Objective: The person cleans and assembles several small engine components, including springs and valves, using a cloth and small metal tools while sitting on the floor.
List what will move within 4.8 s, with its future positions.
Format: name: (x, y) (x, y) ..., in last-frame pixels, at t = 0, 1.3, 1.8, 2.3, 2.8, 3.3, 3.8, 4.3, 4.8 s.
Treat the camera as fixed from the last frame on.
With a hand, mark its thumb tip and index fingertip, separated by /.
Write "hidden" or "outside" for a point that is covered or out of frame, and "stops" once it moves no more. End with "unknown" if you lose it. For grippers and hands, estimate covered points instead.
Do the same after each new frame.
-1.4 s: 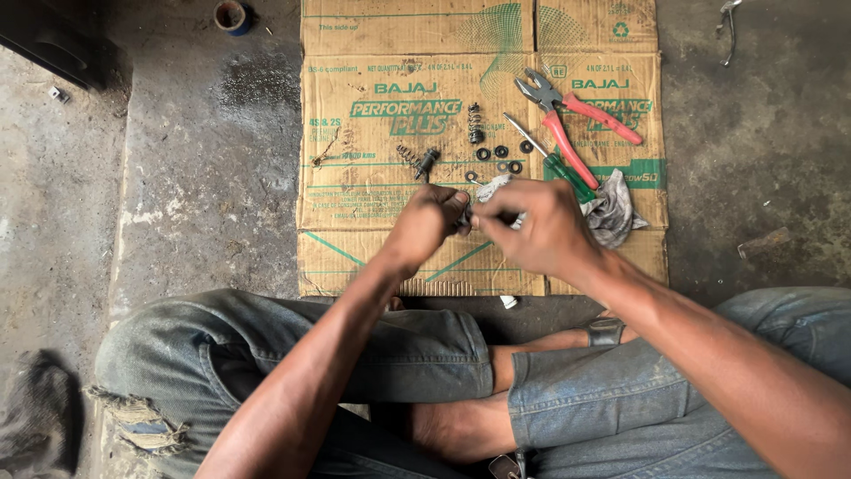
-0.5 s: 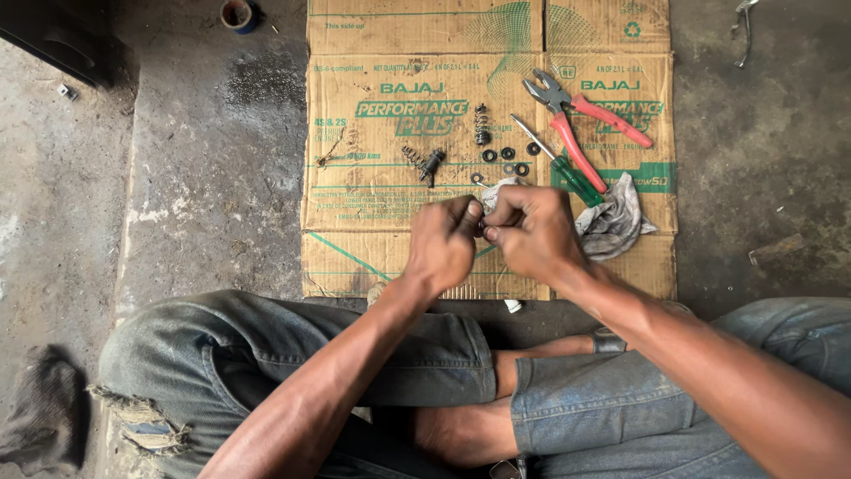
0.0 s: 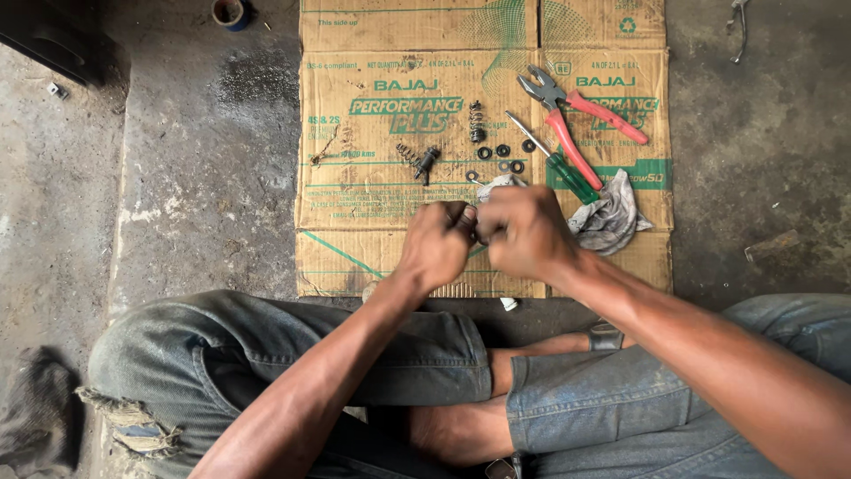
small metal piston: (472, 229) (468, 238) (470, 237) (473, 237) (470, 219) (468, 199) (475, 203) (463, 192) (463, 197)
small folded piece of dark sandpaper: hidden hidden (511, 254) (515, 255) (519, 256) (522, 234) (525, 215) (528, 197) (512, 194)
dirty grey-white cloth rag: (598, 217) (598, 217) (598, 217) (598, 217) (598, 217) (598, 217) (598, 217) (550, 236) (510, 215)
left hand: (466, 216)/(465, 231) (468, 208)/(473, 223) (474, 226)/(471, 217) (475, 204)/(477, 221) (474, 229)/(474, 219) (459, 177)/(474, 203) (467, 181)/(484, 209) (454, 173)/(470, 204) (473, 221)/(472, 215)
right hand: (497, 229)/(492, 232) (500, 247)/(501, 241) (488, 226)/(501, 219) (504, 252)/(508, 249) (498, 232)/(507, 220) (521, 166)/(515, 171) (553, 226)/(528, 212) (521, 215)/(517, 198) (486, 223)/(496, 190)

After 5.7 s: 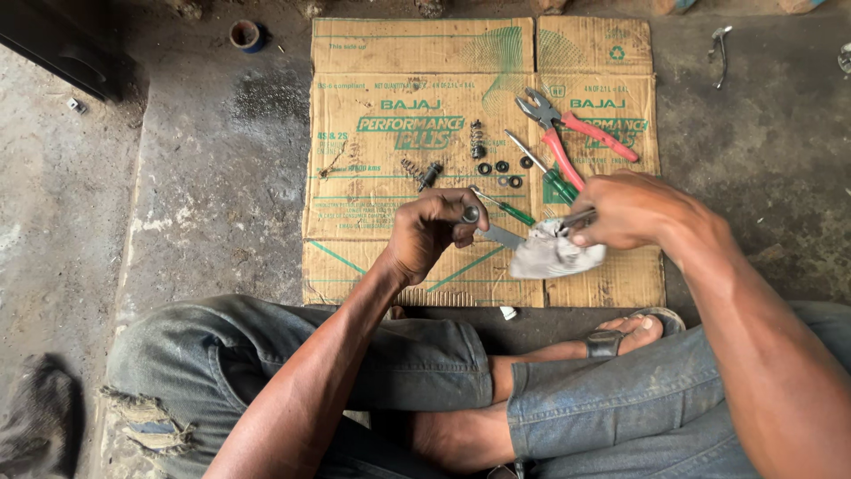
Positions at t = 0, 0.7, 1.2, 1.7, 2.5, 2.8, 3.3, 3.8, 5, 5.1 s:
small metal piston: (469, 216) (486, 202) (483, 199) (476, 196) (474, 210) (483, 213) (483, 216) (482, 215) (479, 228) (479, 235)
small folded piece of dark sandpaper: (577, 220) (523, 198) (526, 198) (513, 202) (499, 213) (507, 229) hidden hidden hidden hidden
dirty grey-white cloth rag: (555, 250) (589, 226) stops
left hand: (450, 214)/(478, 227) (483, 206)/(494, 211) (480, 206)/(490, 199) (484, 207)/(489, 198) (472, 216)/(474, 217) (465, 229)/(478, 201) (467, 225)/(472, 216) (466, 220)/(472, 219) (471, 236)/(471, 235) (464, 245)/(465, 234)
right hand: (577, 246)/(575, 218) (502, 202)/(483, 189) (503, 206)/(499, 190) (496, 218)/(500, 191) (493, 219)/(494, 217) (498, 221)/(498, 217) (496, 224)/(502, 221) (495, 225)/(500, 223) (491, 232)/(494, 234) (492, 237)/(493, 238)

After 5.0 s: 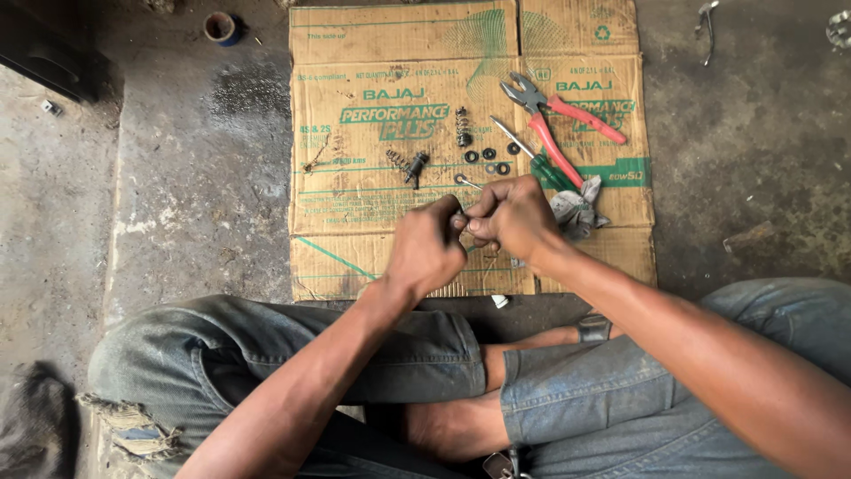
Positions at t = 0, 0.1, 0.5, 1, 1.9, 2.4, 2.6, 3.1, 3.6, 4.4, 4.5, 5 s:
small metal piston: (461, 217) (462, 224) (462, 248) (457, 235) (461, 216) (457, 199) (461, 195) (465, 200) (456, 196) (468, 196) (469, 200) hidden
small folded piece of dark sandpaper: hidden hidden hidden hidden hidden (512, 173) (519, 177) (497, 196) (484, 170) hidden hidden hidden
left hand: (454, 225)/(454, 225) (448, 234)/(448, 224) (459, 241)/(460, 256) (458, 228)/(457, 251) (454, 200)/(462, 230) (460, 218)/(469, 194) (463, 211)/(471, 194) (457, 196)/(469, 199) (445, 182)/(469, 181) (452, 196)/(454, 184) stops
right hand: (474, 220)/(477, 222) (475, 225)/(476, 226) (500, 241)/(483, 243) (493, 238)/(476, 233) (493, 187)/(478, 195) (496, 185)/(490, 172) (495, 187)/(487, 172) (489, 205)/(481, 198) (491, 178)/(477, 164) (470, 184)/(456, 172) (467, 186)/(455, 174) (464, 208)/(450, 210)

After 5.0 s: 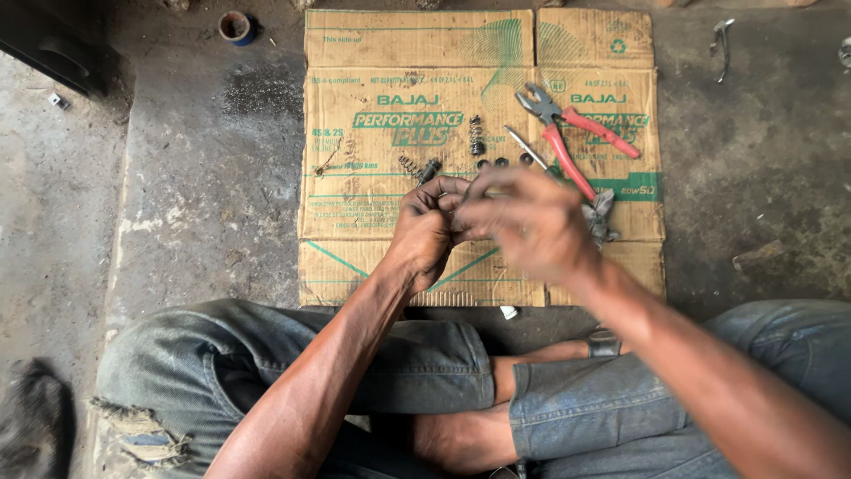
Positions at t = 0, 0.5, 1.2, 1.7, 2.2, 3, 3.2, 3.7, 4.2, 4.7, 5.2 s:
small metal piston: hidden hidden (488, 205) (487, 202) (487, 202) (487, 196) (486, 195) (468, 203) (484, 199) (483, 194) (476, 197)
small folded piece of dark sandpaper: hidden hidden (488, 187) (505, 164) (493, 168) (495, 171) (493, 169) (492, 170) (491, 170) (508, 161) (485, 170)
left hand: (474, 204)/(475, 189) (472, 204)/(475, 190) (475, 204)/(477, 192) (474, 199)/(478, 182) (471, 198)/(475, 185) (466, 185)/(479, 173) (465, 194)/(475, 176) (466, 188)/(475, 175) (468, 190)/(477, 174) (461, 183)/(478, 169) (460, 187)/(471, 172)
right hand: (482, 216)/(468, 218) (490, 206)/(472, 205) (504, 180)/(488, 170) (527, 165)/(512, 154) (491, 186)/(487, 174) (503, 194)/(499, 184) (498, 192)/(492, 181) (491, 226)/(475, 218) (495, 184)/(492, 175) (519, 166)/(518, 154) (484, 188)/(479, 181)

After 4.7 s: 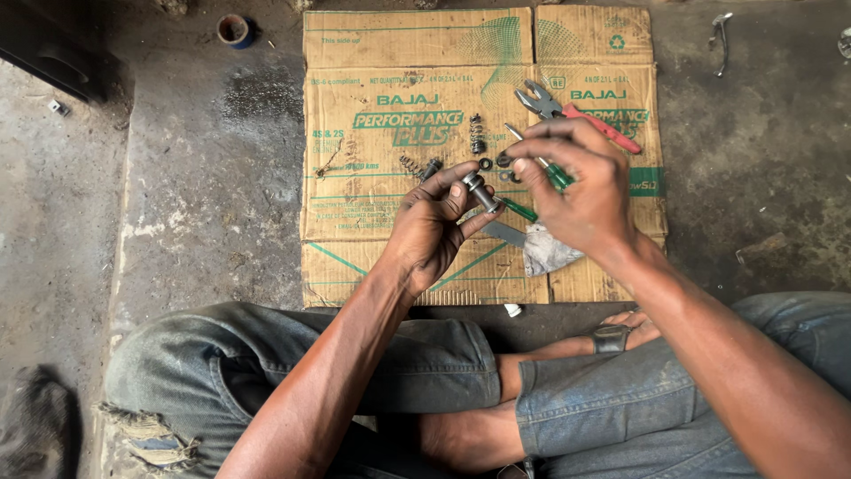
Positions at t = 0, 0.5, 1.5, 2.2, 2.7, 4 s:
small folded piece of dark sandpaper: (505, 160) (482, 169) (486, 167) (479, 166) (506, 163) (485, 165)
right hand: (517, 164)/(516, 152) (483, 187)/(477, 181) (501, 176)/(497, 162) (479, 181)/(476, 169) (517, 171)/(514, 156) (485, 178)/(482, 165)

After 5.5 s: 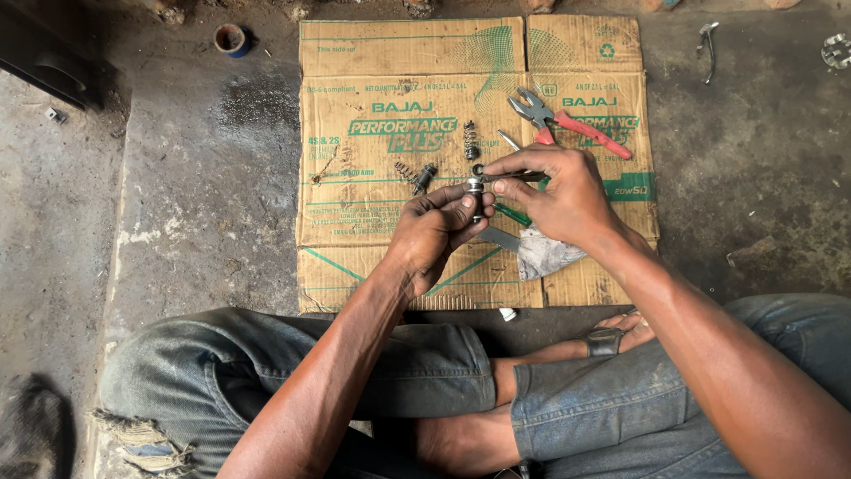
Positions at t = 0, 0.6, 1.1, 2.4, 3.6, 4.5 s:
small metal piston: (476, 198) (471, 205) (470, 205) (462, 192) (467, 194) (497, 201)
small folded piece of dark sandpaper: (512, 176) (476, 189) (476, 191) (498, 169) (488, 184) (497, 178)
left hand: (469, 200)/(482, 192) (467, 205)/(479, 206) (466, 210)/(478, 205) (467, 200)/(473, 195) (468, 211)/(479, 209) (486, 204)/(503, 222)
right hand: (494, 192)/(488, 170) (485, 207)/(476, 189) (478, 213)/(472, 200) (502, 175)/(498, 172) (486, 189)/(486, 194) (501, 174)/(500, 181)

